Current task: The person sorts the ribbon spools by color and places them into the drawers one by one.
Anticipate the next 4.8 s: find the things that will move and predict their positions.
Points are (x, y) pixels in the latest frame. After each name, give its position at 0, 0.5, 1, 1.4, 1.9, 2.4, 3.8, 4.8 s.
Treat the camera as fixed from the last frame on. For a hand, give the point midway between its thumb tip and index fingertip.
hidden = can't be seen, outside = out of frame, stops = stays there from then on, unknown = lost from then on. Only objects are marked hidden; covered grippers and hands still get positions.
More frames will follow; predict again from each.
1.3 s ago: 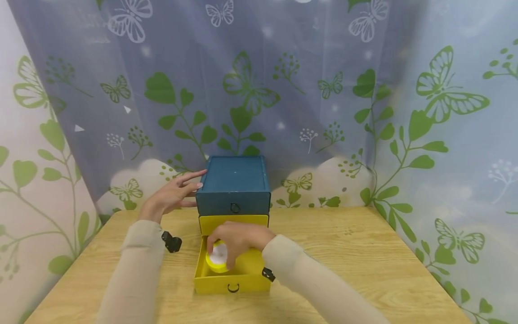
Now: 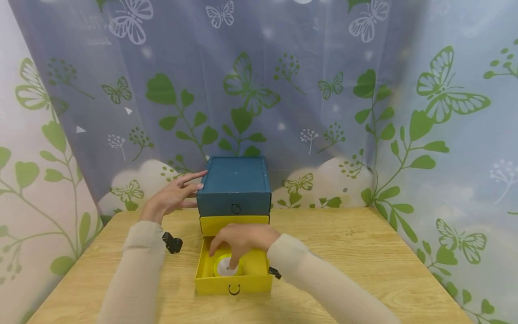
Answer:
yellow ribbon spool with white center: (225, 265) (228, 267) (228, 267) (228, 267) (228, 266) (230, 255) hidden hidden
yellow drawer with black loop handle: (234, 271) (234, 271) (234, 271) (234, 271) (234, 268) (234, 262) (232, 248) (233, 245)
right hand: (222, 258) (229, 270) (238, 288) (240, 290) (243, 286) (234, 272) (236, 249) (238, 245)

